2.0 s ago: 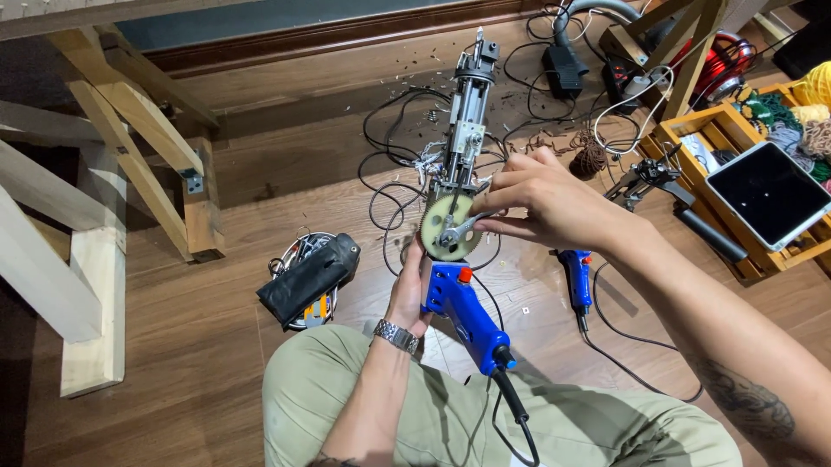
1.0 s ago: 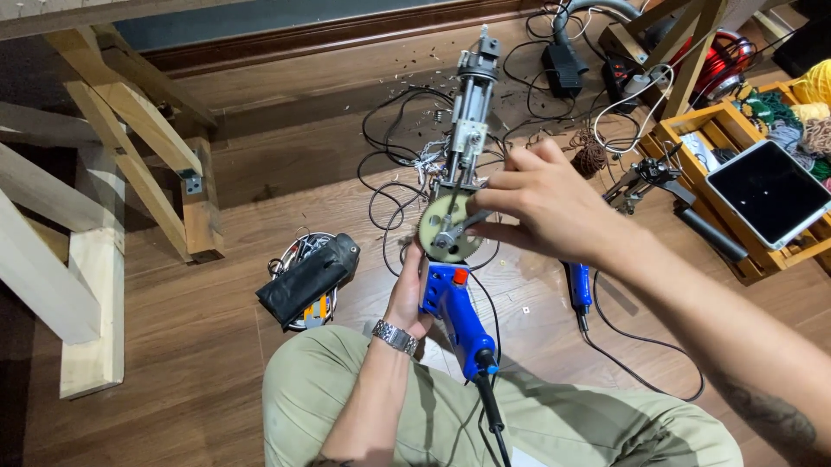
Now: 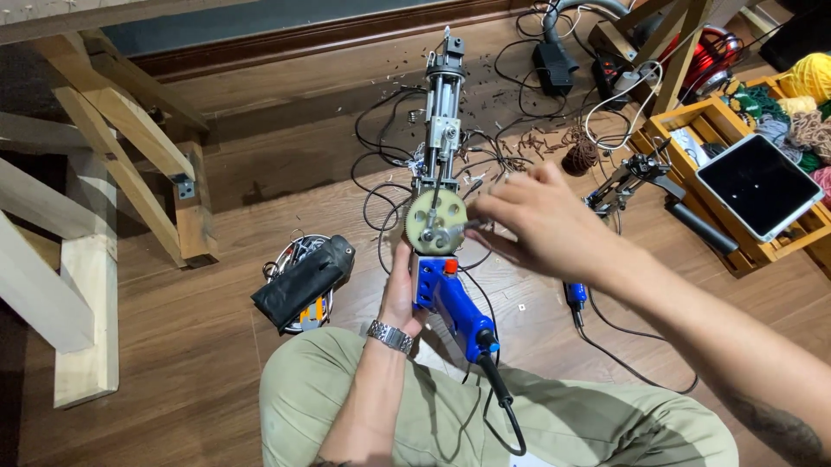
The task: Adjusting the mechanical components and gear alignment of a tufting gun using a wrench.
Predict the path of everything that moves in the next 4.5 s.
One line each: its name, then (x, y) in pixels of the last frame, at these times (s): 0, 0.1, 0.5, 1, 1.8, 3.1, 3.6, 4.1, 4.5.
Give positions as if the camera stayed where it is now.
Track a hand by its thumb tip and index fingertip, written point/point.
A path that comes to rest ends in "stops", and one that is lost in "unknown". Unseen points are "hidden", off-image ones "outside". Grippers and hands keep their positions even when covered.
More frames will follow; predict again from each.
blue-handled tufting gun with pale gear: (436, 222) (439, 223) (442, 228) (445, 229) (435, 222) (440, 224) (446, 228) (455, 234) (454, 233)
left hand: (410, 229)/(439, 244) (412, 231)/(441, 245) (415, 231)/(445, 241) (416, 242)/(440, 247) (405, 226)/(433, 241) (410, 230)/(440, 247) (417, 237)/(441, 244) (427, 241)/(446, 245) (422, 246)/(439, 243)
right hand: (475, 234)/(472, 222) (469, 225)/(478, 207) (451, 215)/(468, 202) (453, 215)/(462, 207) (469, 243)/(472, 228) (475, 229)/(473, 223) (457, 211)/(467, 208) (456, 220)/(464, 216) (463, 227)/(471, 221)

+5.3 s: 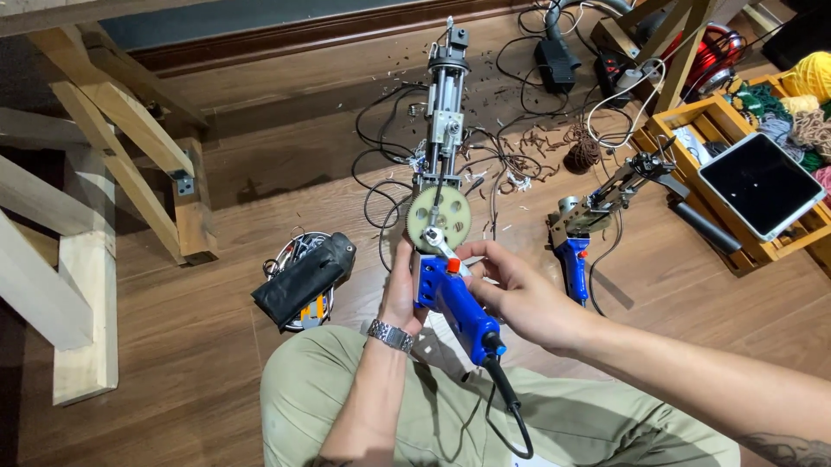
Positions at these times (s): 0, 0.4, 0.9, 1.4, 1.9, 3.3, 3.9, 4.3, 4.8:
blue-handled tufting gun with pale gear: (439, 218) (447, 225) (453, 230) (439, 222) (447, 224) (446, 223) (454, 228) (459, 234) (459, 234)
small silver wrench: (449, 253) (474, 238) (457, 225) (462, 235) (471, 253) (460, 256) (471, 226) (464, 228) (467, 232)
left hand: (414, 224)/(442, 236) (419, 231)/(444, 244) (423, 240)/(448, 247) (410, 229)/(440, 239) (416, 228)/(444, 242) (416, 227)/(447, 242) (425, 234)/(451, 250) (427, 238)/(448, 241) (430, 240)/(452, 246)
right hand: (467, 282)/(451, 260) (489, 241)/(471, 235) (459, 220)/(471, 210) (467, 243)/(463, 240) (480, 272)/(474, 249) (467, 270)/(467, 267) (486, 218)/(492, 210) (476, 217)/(490, 212) (479, 232)/(488, 223)

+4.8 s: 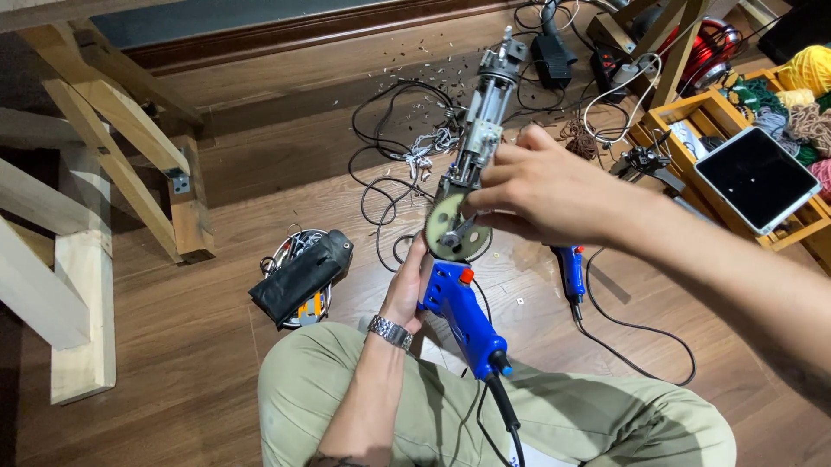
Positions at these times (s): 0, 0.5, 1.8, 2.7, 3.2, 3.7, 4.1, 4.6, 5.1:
blue-handled tufting gun with pale gear: (456, 230) (443, 219) (456, 232) (449, 224) (458, 231) (460, 230) (456, 224) (441, 215) (439, 215)
small silver wrench: (464, 227) (460, 246) (461, 228) (468, 229) (470, 229) (478, 235) (493, 252) (473, 229) (468, 231)
left hand: (427, 236)/(449, 241) (414, 222)/(444, 237) (420, 237)/(439, 231) (419, 230)/(445, 248) (428, 235)/(452, 255) (428, 236)/(449, 264) (426, 239)/(430, 278) (413, 237)/(420, 269) (415, 239)/(421, 268)
right hand: (475, 226)/(484, 218) (472, 266)/(474, 264) (465, 224)/(476, 208) (483, 232)/(496, 224) (479, 231)/(499, 214) (487, 238)/(505, 240) (488, 269)/(496, 274) (458, 246)/(455, 229) (455, 244)/(455, 233)

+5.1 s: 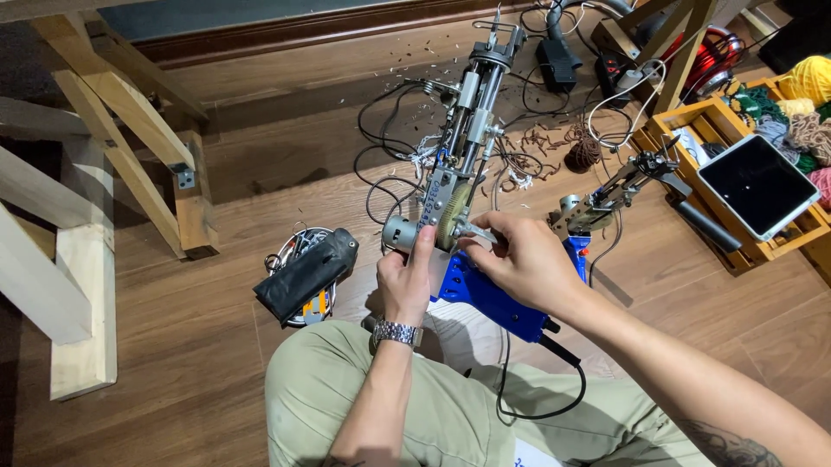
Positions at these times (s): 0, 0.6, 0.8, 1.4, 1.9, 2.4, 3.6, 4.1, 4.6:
blue-handled tufting gun with pale gear: (449, 215) (449, 216) (449, 215) (449, 214) (448, 215) (451, 217) (477, 238) (449, 220) (446, 216)
left hand: (425, 239)/(430, 268) (423, 239)/(427, 272) (425, 235)/(428, 272) (423, 239)/(427, 271) (426, 241)/(428, 264) (415, 232)/(437, 259) (441, 246)/(457, 271) (418, 229)/(445, 232) (410, 229)/(437, 229)
right hand: (467, 245)/(466, 234) (475, 239)/(467, 247) (473, 242)/(465, 243) (472, 240)/(466, 252) (468, 237)/(463, 253) (498, 231)/(498, 222) (491, 241)/(494, 228) (475, 250)/(484, 247) (471, 246)/(482, 240)

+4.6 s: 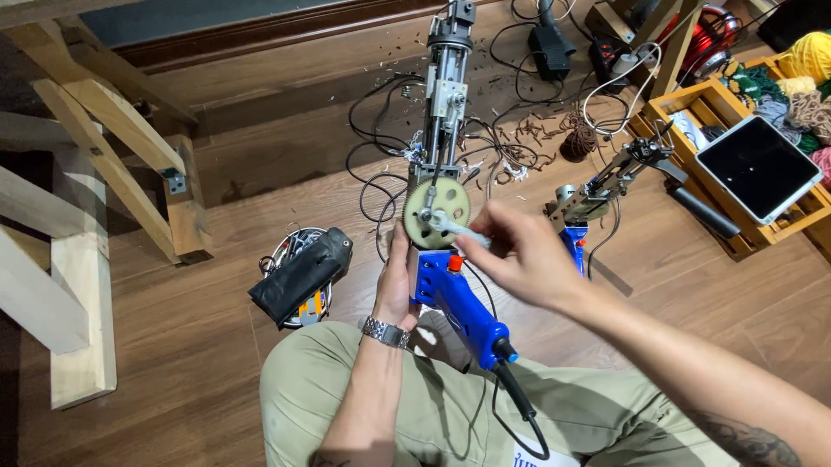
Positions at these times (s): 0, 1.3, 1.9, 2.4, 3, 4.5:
blue-handled tufting gun with pale gear: (436, 213) (459, 226) (445, 218) (445, 219) (445, 218) (485, 224)
small silver wrench: (464, 232) (465, 221) (468, 217) (473, 226) (474, 235) (510, 262)
left hand: (399, 228)/(428, 226) (432, 246)/(449, 256) (413, 243)/(442, 244) (420, 232)/(447, 246) (418, 226)/(452, 239) (454, 266)/(455, 243)
right hand: (460, 244)/(471, 237) (471, 226)/(475, 211) (469, 231)/(479, 217) (469, 229)/(473, 221) (468, 241)/(472, 234) (491, 327)/(499, 314)

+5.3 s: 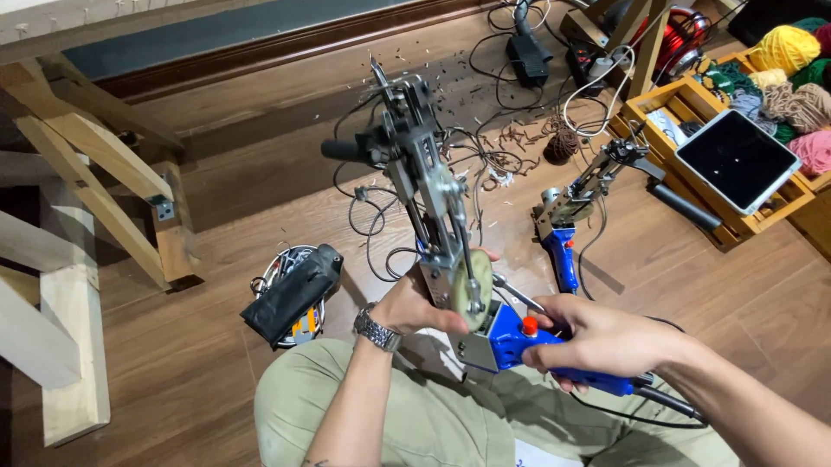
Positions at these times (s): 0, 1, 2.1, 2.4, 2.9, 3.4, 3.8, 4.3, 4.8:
blue-handled tufting gun with pale gear: (462, 279) (472, 293) (478, 312) (481, 319) (479, 327) (476, 321) (458, 299) (393, 276) (381, 266)
small silver wrench: (519, 296) (497, 269) (503, 275) (501, 280) (500, 287) (501, 285) (562, 209) (526, 271) (523, 272)
left hand: (465, 329)/(490, 261) (448, 295)/(506, 274) (447, 310)/(511, 305) (446, 314)/(513, 302) (440, 320)/(512, 304) (441, 306)/(506, 301) (445, 288)/(477, 269) (406, 280)/(413, 264) (398, 269)/(380, 275)
right hand: (525, 359)/(544, 341) (501, 272)/(521, 255) (508, 292)/(514, 266) (506, 296)/(508, 271) (503, 304)/(505, 277) (500, 300)/(508, 279) (553, 226)/(556, 204) (534, 280)/(538, 277) (514, 276)/(517, 269)

